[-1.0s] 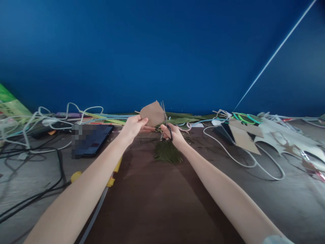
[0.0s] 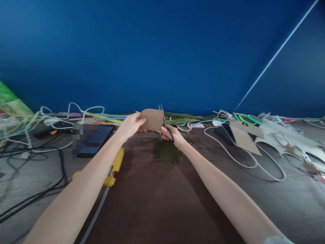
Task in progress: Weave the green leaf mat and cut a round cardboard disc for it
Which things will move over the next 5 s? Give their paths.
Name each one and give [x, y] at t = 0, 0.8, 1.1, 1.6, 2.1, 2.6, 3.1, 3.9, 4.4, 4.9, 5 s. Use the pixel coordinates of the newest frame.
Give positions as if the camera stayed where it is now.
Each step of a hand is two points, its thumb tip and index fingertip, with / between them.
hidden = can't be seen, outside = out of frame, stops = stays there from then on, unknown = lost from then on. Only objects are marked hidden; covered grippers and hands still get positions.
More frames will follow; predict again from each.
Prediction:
left hand: [146, 120]/[148, 117] [151, 120]/[151, 122] [152, 121]/[152, 123] [154, 122]/[154, 122] [153, 123]/[154, 123] [155, 124]/[155, 125] [155, 124]/[156, 124] [154, 125]/[157, 123] [153, 124]/[154, 123] stops
right hand: [160, 128]/[166, 133] [160, 129]/[169, 135] stops

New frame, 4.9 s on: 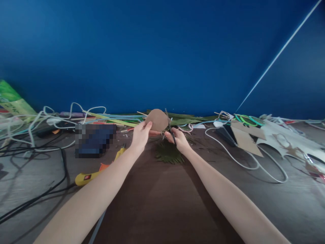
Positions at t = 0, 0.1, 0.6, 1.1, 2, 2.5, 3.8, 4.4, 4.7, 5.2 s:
brown cardboard disc: [157, 121] [158, 121] [157, 122] [156, 122] [156, 124] [158, 127] [159, 123] stops

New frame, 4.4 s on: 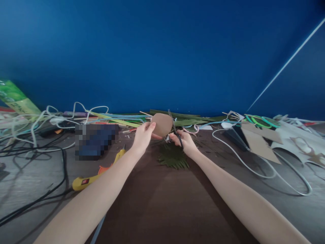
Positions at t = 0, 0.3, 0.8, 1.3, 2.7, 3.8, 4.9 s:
left hand: [156, 123]/[157, 126] [153, 123]/[155, 124] [153, 122]/[157, 120] [157, 124]/[158, 125] [157, 126]/[160, 121] [152, 123]/[151, 117] [157, 123]/[156, 120]

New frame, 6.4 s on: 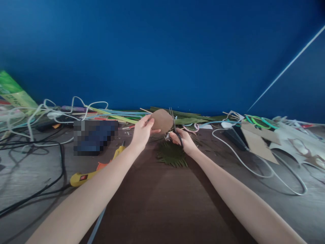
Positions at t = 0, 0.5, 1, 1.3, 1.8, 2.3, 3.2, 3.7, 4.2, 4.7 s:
brown cardboard disc: [162, 121] [162, 122] [159, 122] [159, 122] [163, 121] [161, 121] [160, 124] [161, 125] [163, 129] [161, 123]
left hand: [154, 118]/[156, 115] [154, 119]/[157, 115] [152, 118]/[154, 112] [152, 118]/[154, 112] [156, 121]/[158, 119] [154, 119]/[156, 117] [152, 118]/[155, 115] [153, 119]/[156, 115] [158, 123]/[160, 123] [153, 119]/[154, 119]

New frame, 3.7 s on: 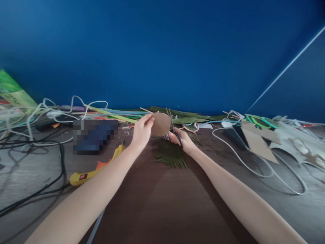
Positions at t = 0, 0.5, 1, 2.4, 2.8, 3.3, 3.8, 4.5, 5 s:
left hand: [153, 118]/[155, 114] [158, 122]/[160, 122] [153, 118]/[154, 118] [156, 121]/[155, 111] [159, 123]/[159, 116] [158, 120]/[157, 117] [160, 121]/[160, 117] [160, 122]/[161, 117] [159, 121]/[158, 118]

